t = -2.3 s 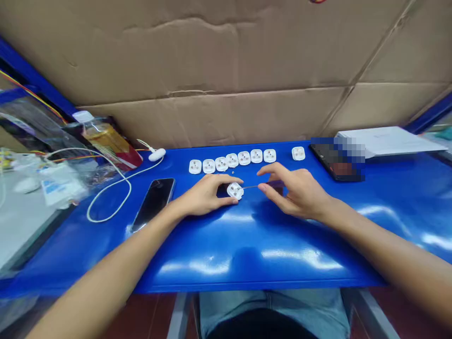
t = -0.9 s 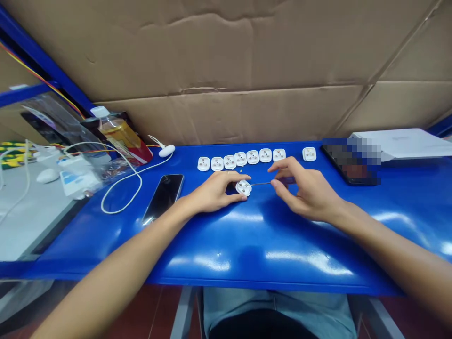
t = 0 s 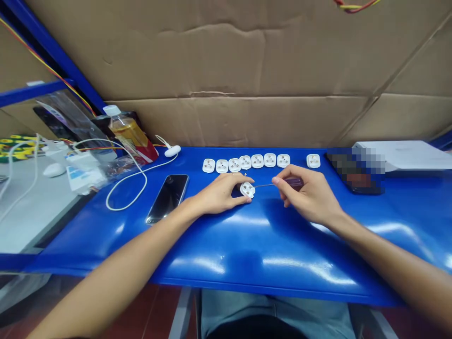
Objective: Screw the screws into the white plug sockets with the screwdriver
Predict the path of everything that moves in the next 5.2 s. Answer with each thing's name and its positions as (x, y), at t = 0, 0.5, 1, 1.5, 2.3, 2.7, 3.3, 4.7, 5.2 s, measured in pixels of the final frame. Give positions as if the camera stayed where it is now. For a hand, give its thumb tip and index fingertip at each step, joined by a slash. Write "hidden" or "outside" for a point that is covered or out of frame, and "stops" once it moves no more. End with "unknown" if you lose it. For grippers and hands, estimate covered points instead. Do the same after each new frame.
screwdriver with red and clear handle: (277, 183) (271, 174) (270, 176) (277, 173) (278, 178) (281, 177) (282, 179) (281, 194) (280, 195)
left hand: (253, 201)/(257, 183) (252, 203)/(257, 185) (251, 201)/(251, 188) (249, 175)/(245, 171) (248, 171)/(246, 164) (249, 172)/(249, 166) (254, 180)/(250, 174) (256, 203)/(257, 186) (256, 203)/(258, 185)
right hand: (271, 178)/(279, 186) (274, 176)/(270, 175) (271, 178)/(267, 176) (282, 176)/(277, 173) (283, 183)/(278, 176) (289, 179)/(283, 176) (281, 185)/(283, 180) (280, 197)/(277, 200) (279, 198)/(277, 199)

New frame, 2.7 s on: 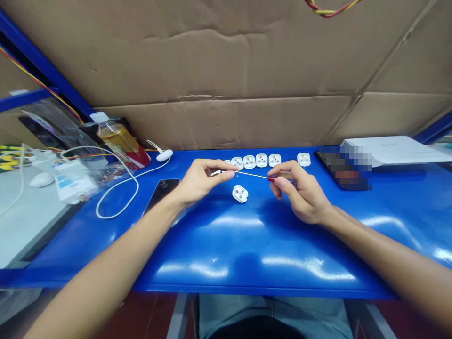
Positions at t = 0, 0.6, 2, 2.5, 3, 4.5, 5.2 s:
screwdriver with red and clear handle: (269, 178) (271, 180) (270, 195) (270, 197) (270, 199) (277, 197) (270, 210)
left hand: (239, 175)/(240, 169) (243, 182)/(240, 176) (247, 205)/(249, 188) (247, 205)/(250, 187) (248, 205)/(249, 187) (248, 199)/(249, 186) (242, 182)/(243, 177)
right hand: (277, 180)/(271, 177) (270, 186)/(272, 181) (270, 198)/(267, 201) (269, 199)/(267, 200) (268, 199)/(267, 202) (276, 199)/(273, 203) (270, 212)/(268, 217)

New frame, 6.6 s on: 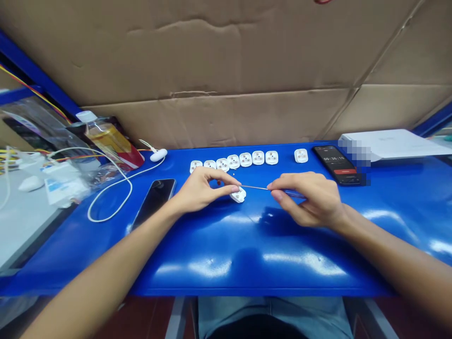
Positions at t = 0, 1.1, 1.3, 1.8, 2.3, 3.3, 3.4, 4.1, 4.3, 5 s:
screwdriver with red and clear handle: (271, 189) (270, 189) (269, 189) (271, 191) (266, 197) (264, 197) (264, 198) (264, 199) (264, 199) (264, 193)
left hand: (242, 190)/(241, 188) (241, 188)/(239, 188) (239, 188)/(239, 186) (241, 195)/(240, 181) (241, 203)/(242, 186) stops
right hand: (273, 192)/(267, 194) (272, 194)/(267, 194) (272, 193)/(267, 194) (274, 193)/(269, 196) (269, 199)/(264, 202) (268, 201)/(262, 203) (268, 201)/(263, 204) (269, 200)/(263, 204) (268, 202)/(262, 204) (267, 197)/(266, 193)

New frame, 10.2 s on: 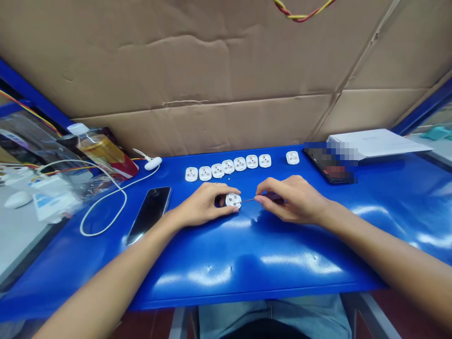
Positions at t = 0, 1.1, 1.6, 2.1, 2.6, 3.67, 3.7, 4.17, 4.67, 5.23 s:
screwdriver with red and clear handle: (261, 198) (260, 195) (258, 196) (274, 185) (261, 194) (285, 170) (286, 168) (279, 173) (270, 178) (257, 186)
white plug socket: (233, 201) (233, 200) (233, 201) (229, 200) (228, 198) (277, 173) (279, 171) (279, 159) stops
white plug socket: (292, 157) (292, 157) (292, 157) (292, 157) (292, 157) (292, 157) (292, 157) (292, 162) (292, 166) (239, 194)
left hand: (240, 210)/(243, 196) (242, 208)/(244, 194) (242, 208)/(242, 197) (240, 210)/(245, 194) (231, 205)/(234, 187) (241, 203)/(242, 195) (240, 202)/(241, 197) (237, 200)/(236, 195) (235, 198)/(234, 195) (221, 184)/(224, 182)
right hand: (258, 199)/(258, 196) (259, 198)/(255, 190) (257, 200)/(255, 197) (260, 189)/(270, 188) (261, 196)/(254, 198) (275, 175)/(274, 168) (277, 173)/(276, 166) (279, 161)/(277, 151) (287, 171)/(291, 162) (250, 191)/(248, 182)

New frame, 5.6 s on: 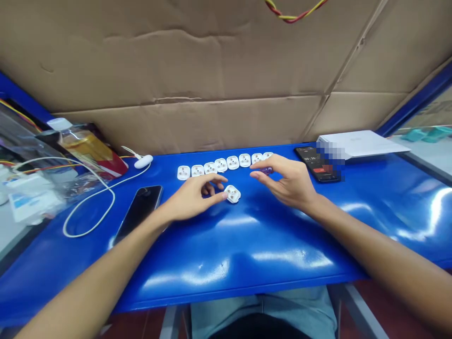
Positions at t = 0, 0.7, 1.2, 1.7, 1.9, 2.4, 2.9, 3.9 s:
screwdriver with red and clear handle: (257, 173) (242, 178) (248, 172) (249, 177) (249, 177) (251, 182) (251, 188) (254, 182)
left hand: (229, 193)/(229, 185) (235, 200)/(233, 189) (223, 181)/(221, 172) (224, 178)/(224, 176) (224, 180)/(222, 180) (222, 185)/(226, 186) (232, 195)/(235, 183) (233, 199)/(236, 185)
right hand: (252, 173)/(249, 171) (243, 182)/(235, 179) (251, 174)/(245, 170) (253, 178)/(246, 174) (253, 178)/(247, 175) (252, 187)/(247, 182) (254, 194)/(253, 188) (252, 185)/(256, 181)

